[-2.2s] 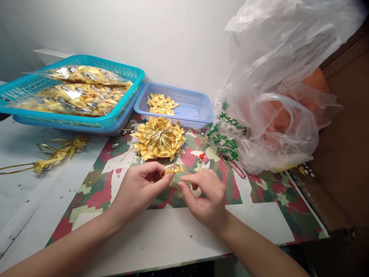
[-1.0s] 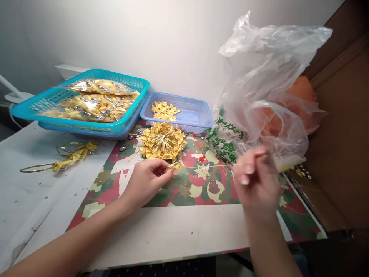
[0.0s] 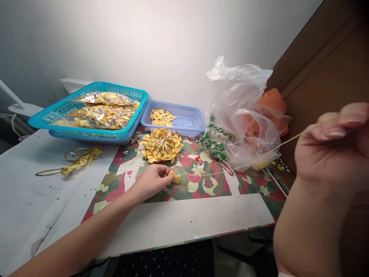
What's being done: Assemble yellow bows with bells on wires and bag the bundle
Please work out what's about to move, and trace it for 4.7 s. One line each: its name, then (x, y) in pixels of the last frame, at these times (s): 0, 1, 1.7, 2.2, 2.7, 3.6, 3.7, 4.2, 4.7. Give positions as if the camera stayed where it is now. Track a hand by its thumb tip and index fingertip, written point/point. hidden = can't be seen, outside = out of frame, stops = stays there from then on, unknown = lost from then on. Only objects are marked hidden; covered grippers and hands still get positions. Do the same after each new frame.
yellow bow with bell and gold loop: (175, 178) (187, 180) stops
needle with yellow thread: (248, 164) (187, 141) (211, 139) (192, 139) (180, 146) (178, 158) stops
left hand: (175, 177)/(168, 183) (174, 127)/(179, 136) (187, 166)/(192, 171) (189, 169)/(195, 155) (179, 161)/(179, 161) (182, 154)/(174, 149) (181, 154)/(173, 146) (179, 153)/(174, 147) (179, 154)/(175, 149)
right hand: (357, 114)/outside (194, 152)/(191, 155) (254, 94)/(250, 96) (198, 109)/(193, 115) (178, 128)/(181, 131) (179, 165)/(174, 160) (177, 167)/(173, 160) (180, 161)/(178, 163) (176, 166)/(174, 165)

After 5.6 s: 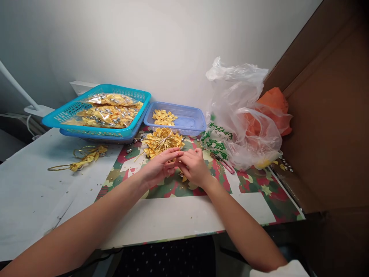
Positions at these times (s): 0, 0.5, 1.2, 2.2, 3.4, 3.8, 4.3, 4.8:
yellow bow with bell and gold loop: (184, 178) (178, 172) (174, 173) (180, 175) (176, 172) stops
needle with yellow thread: (179, 155) (179, 155) (177, 156) (182, 154) (184, 157) (186, 154) (190, 152) (184, 154)
left hand: (182, 153)/(180, 150) (179, 153)/(180, 152) (175, 152)/(178, 153) (180, 155)/(179, 158) (186, 160)/(183, 149) (181, 157)/(178, 163) (175, 160)/(173, 165) (171, 162)/(171, 161)
right hand: (178, 162)/(177, 165) (183, 168)/(183, 175) (177, 164)/(174, 165) (178, 160)/(179, 147) (187, 158)/(184, 162) (195, 154)/(201, 164) (208, 147)/(212, 156) (202, 149)/(203, 159)

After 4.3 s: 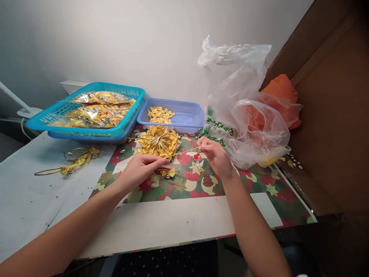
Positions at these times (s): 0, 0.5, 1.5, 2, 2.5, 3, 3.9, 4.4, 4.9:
needle with yellow thread: (184, 152) (177, 154) (188, 153) (186, 152) (185, 152) (193, 154) (200, 176) (179, 168) (169, 172)
right hand: (203, 146)/(208, 155) (196, 148)/(197, 159) (218, 135)/(220, 147) (212, 137)/(214, 147) (205, 139)/(208, 148) (217, 137)/(222, 147) (225, 166)/(229, 178) (184, 171)/(186, 172) (173, 177)/(174, 181)

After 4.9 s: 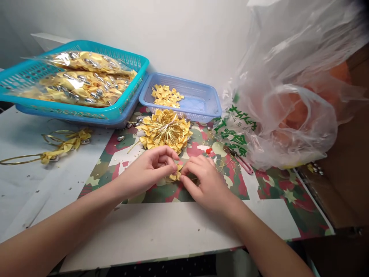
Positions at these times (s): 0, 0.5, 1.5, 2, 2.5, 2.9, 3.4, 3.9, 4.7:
needle with yellow thread: (179, 171) (180, 172) (180, 169) (182, 165) (186, 165) (179, 171) (182, 169) stops
left hand: (180, 167)/(177, 164) (178, 172)/(178, 169) (179, 167)/(179, 170) (177, 164)/(177, 168) (178, 167)/(180, 169) (179, 167)/(181, 169) (181, 165)/(180, 165) (177, 165)/(178, 168) (172, 164)/(179, 166)
right hand: (183, 176)/(184, 182) (186, 173)/(192, 182) (182, 170)/(181, 173) (188, 168)/(187, 173) (195, 160)/(198, 169) (177, 176)/(184, 176) (184, 171)/(185, 177) stops

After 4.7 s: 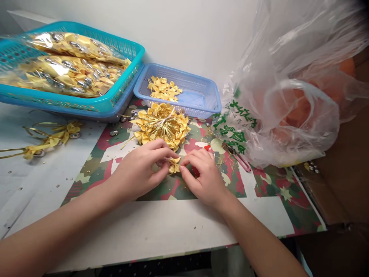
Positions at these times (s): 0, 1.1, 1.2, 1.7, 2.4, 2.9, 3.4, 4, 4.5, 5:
yellow bow with bell and gold loop: (175, 165) (175, 165) (175, 165) (175, 165) (175, 165) (177, 167) (180, 168) (181, 175) (181, 175) (177, 174)
needle with yellow thread: (179, 163) (181, 159) (181, 159) (180, 160) (175, 172) (170, 183) (170, 182) (174, 171) stops
left hand: (168, 161)/(175, 163) (173, 160)/(175, 160) (174, 160)/(176, 160) (175, 161)/(176, 161) (174, 173)/(166, 186) (179, 178)/(167, 192) (180, 175)/(165, 190) (175, 169)/(162, 186) (177, 169)/(163, 186) (176, 170)/(160, 183)
right hand: (182, 167)/(182, 172) (187, 161)/(188, 168) (186, 162)/(186, 169) (186, 161)/(186, 168) (181, 170)/(182, 178) (170, 187)/(168, 195) (169, 190)/(168, 195) (177, 173)/(175, 174) (178, 172)/(176, 177) (181, 173)/(180, 176)

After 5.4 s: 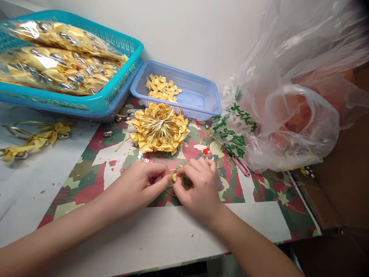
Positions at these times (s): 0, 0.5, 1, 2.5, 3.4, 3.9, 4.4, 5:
yellow bow with bell and gold loop: (176, 178) (177, 175) (178, 174) (181, 168) (178, 166) (179, 167) (177, 166) (170, 170)
needle with yellow thread: (172, 178) (173, 182) (173, 182) (175, 179) (175, 177) (173, 174) (174, 173) (163, 167)
left hand: (173, 178)/(157, 191) (172, 183)/(156, 195) (171, 183)/(155, 194) (171, 179)/(156, 192) (171, 172)/(156, 188) (170, 170)/(158, 186) (172, 175)/(159, 192) (165, 162)/(151, 178)
right hand: (180, 176)/(180, 180) (181, 175)/(180, 179) (183, 176)/(184, 181) (183, 169)/(184, 176) (184, 167)/(185, 176) (178, 169)/(180, 174) (178, 168)/(178, 171) (237, 167)/(239, 164)

